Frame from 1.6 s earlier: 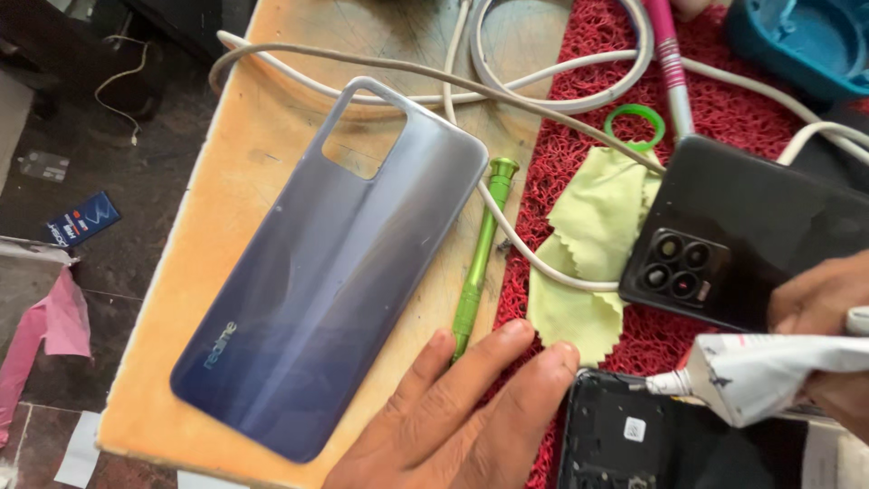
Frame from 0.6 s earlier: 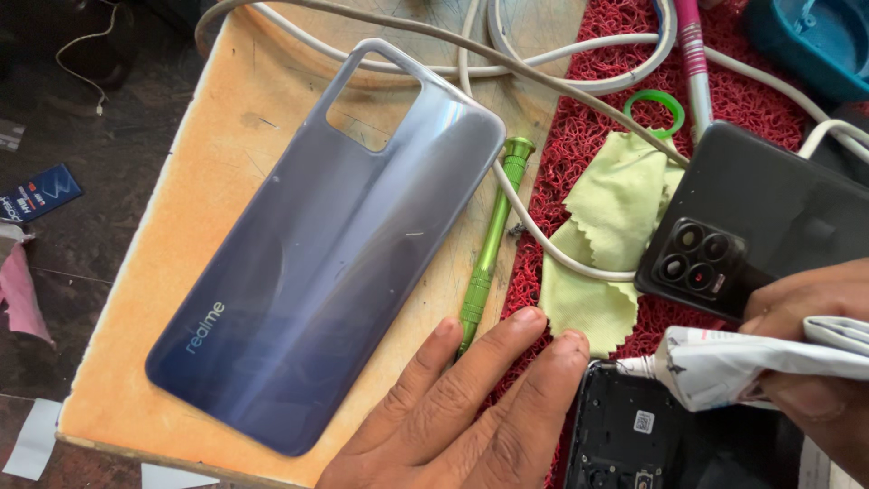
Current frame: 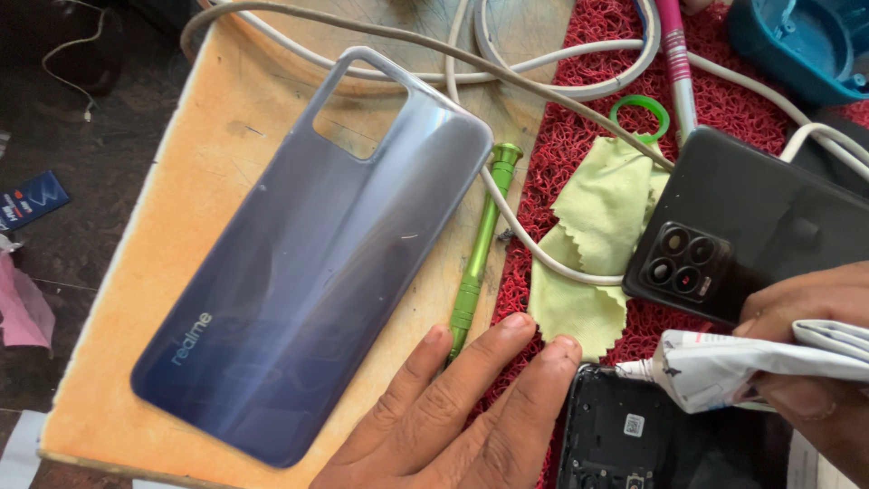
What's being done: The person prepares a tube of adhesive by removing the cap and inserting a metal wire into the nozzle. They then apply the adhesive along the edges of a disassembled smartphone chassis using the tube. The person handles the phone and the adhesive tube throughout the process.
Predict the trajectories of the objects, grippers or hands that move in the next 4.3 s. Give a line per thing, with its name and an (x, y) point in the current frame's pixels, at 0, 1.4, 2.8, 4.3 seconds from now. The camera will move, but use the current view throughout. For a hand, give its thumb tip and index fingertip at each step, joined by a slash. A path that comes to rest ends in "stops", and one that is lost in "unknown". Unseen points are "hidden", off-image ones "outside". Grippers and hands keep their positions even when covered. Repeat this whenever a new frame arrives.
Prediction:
white adhesive tube: (726, 368) (752, 395) (771, 411) (786, 423)
left hand: (536, 446)/(547, 362) (532, 422)/(542, 371) (510, 430)/(523, 370) (486, 417)/(526, 372)
right hand: (745, 366)/(749, 342) (756, 391)/(770, 362) (772, 403)/(779, 381) (793, 429)/(792, 400)

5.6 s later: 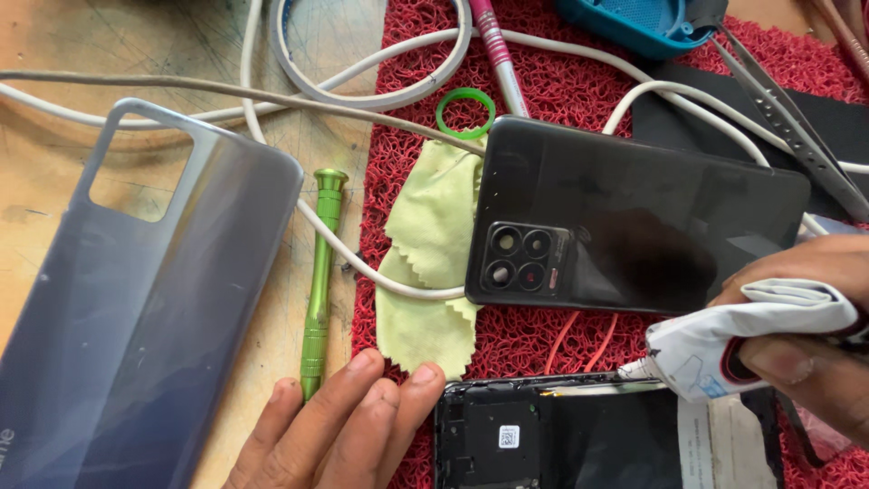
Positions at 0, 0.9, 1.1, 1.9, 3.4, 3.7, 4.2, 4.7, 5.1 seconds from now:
white adhesive tube: (717, 348) (672, 324) (675, 325) (691, 321) (706, 320) (698, 328) (707, 325) (711, 325) (724, 326)
left hand: (401, 398)/(429, 368) (378, 474)/(379, 372) outside/(356, 378) outside/(348, 370) (345, 454)/(371, 374) (320, 429)/(384, 368) (323, 428)/(387, 367) (312, 411)/(388, 365) (315, 398)/(389, 362)
right hand: (732, 363)/(715, 320) (705, 340)/(669, 302) (708, 341)/(671, 304) (723, 334)/(683, 301) (731, 336)/(702, 294) (725, 344)/(688, 306) (739, 341)/(703, 294) (749, 336)/(716, 288) (760, 335)/(725, 286)

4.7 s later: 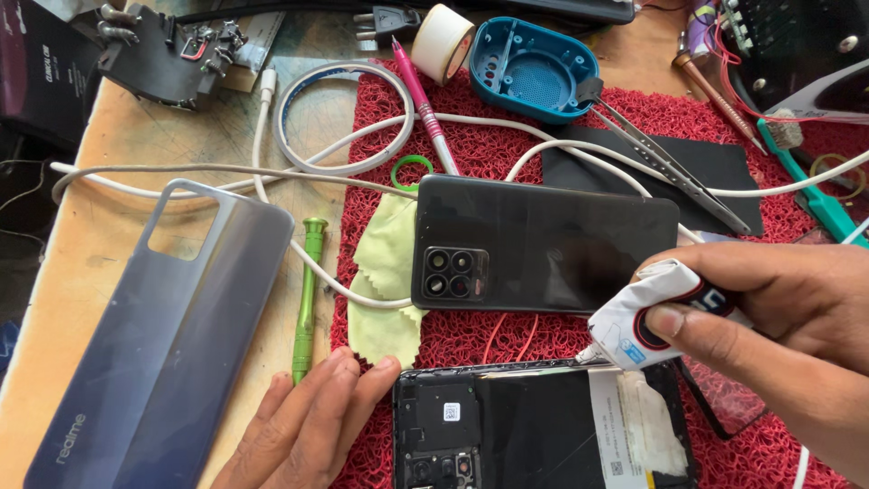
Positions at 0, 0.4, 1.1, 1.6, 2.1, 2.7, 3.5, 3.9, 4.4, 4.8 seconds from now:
white adhesive tube: (645, 316) (654, 316) (675, 314) (684, 315) (691, 310) (699, 309) (714, 309) (728, 310) (741, 316) (746, 321)
left hand: (321, 408)/(380, 363) (323, 398)/(380, 361) (330, 395)/(380, 367) (340, 426)/(368, 364) (345, 426)/(368, 367) (354, 441)/(360, 369) (347, 436)/(354, 373) (330, 424)/(345, 373) (329, 423)/(337, 376) (319, 419)/(330, 379)
right hand: (673, 321)/(647, 286) (680, 319)/(652, 283) (700, 317)/(675, 282) (707, 315)/(683, 280) (716, 311)/(689, 279) (727, 310)/(697, 279) (745, 312)/(718, 278) (759, 312)/(719, 277) (769, 317)/(733, 285) (776, 322)/(747, 285)

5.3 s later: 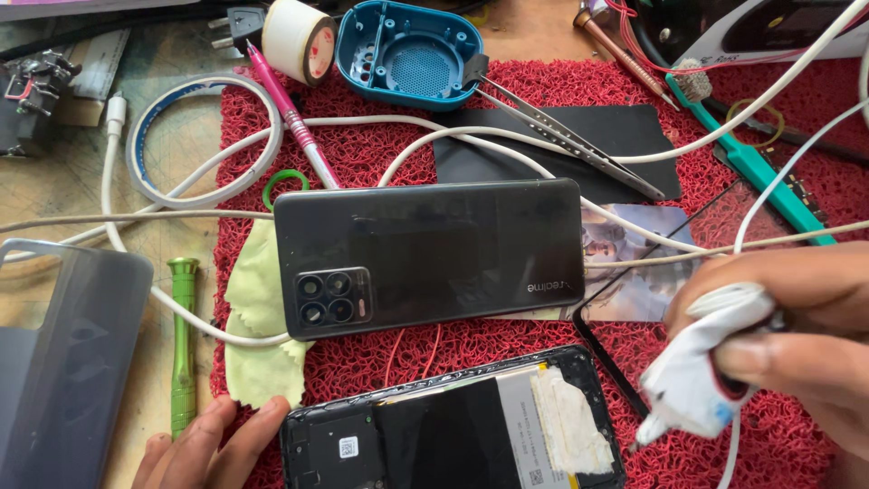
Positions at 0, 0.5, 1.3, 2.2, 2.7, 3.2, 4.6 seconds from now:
white adhesive tube: (703, 369) (739, 345) outside (133, 438) (169, 428) (196, 418) (163, 455)
black phone back cover: (430, 257) (430, 257) (430, 257) (425, 233) (486, 158) (489, 158) outside
left hand: (263, 458)/(268, 408) outside/(222, 413) outside (142, 484)/(31, 416) (171, 481)/(91, 441) (191, 477)/(117, 442) outside
right hand: (741, 348)/(694, 313) (735, 327)/(738, 304) outside (476, 301)/(446, 224) (508, 288)/(509, 203) (522, 307)/(522, 228) outside/(499, 441)

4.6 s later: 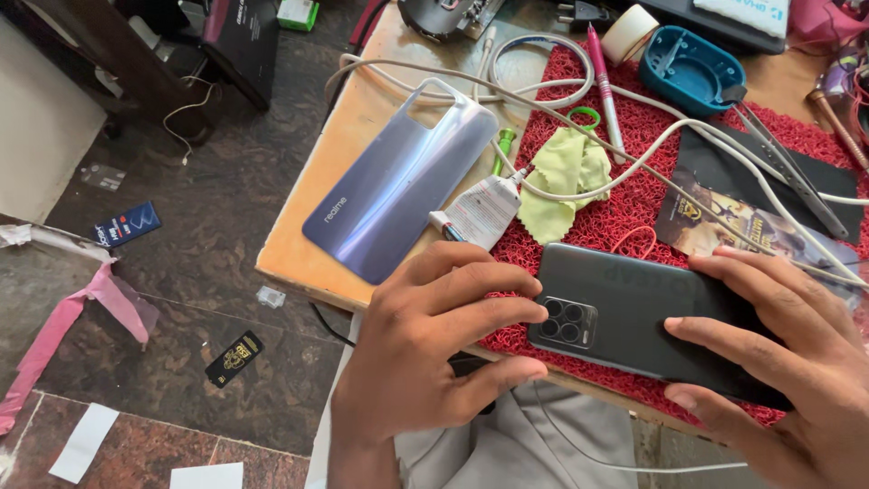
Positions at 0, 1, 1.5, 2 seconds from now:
left hand: (546, 372)/(529, 315) (553, 379)/(538, 320) (555, 377)/(536, 324) (554, 382)/(538, 334)
right hand: (675, 394)/(683, 319) (674, 396)/(665, 321) (607, 422)/(599, 321) (578, 416)/(604, 328)

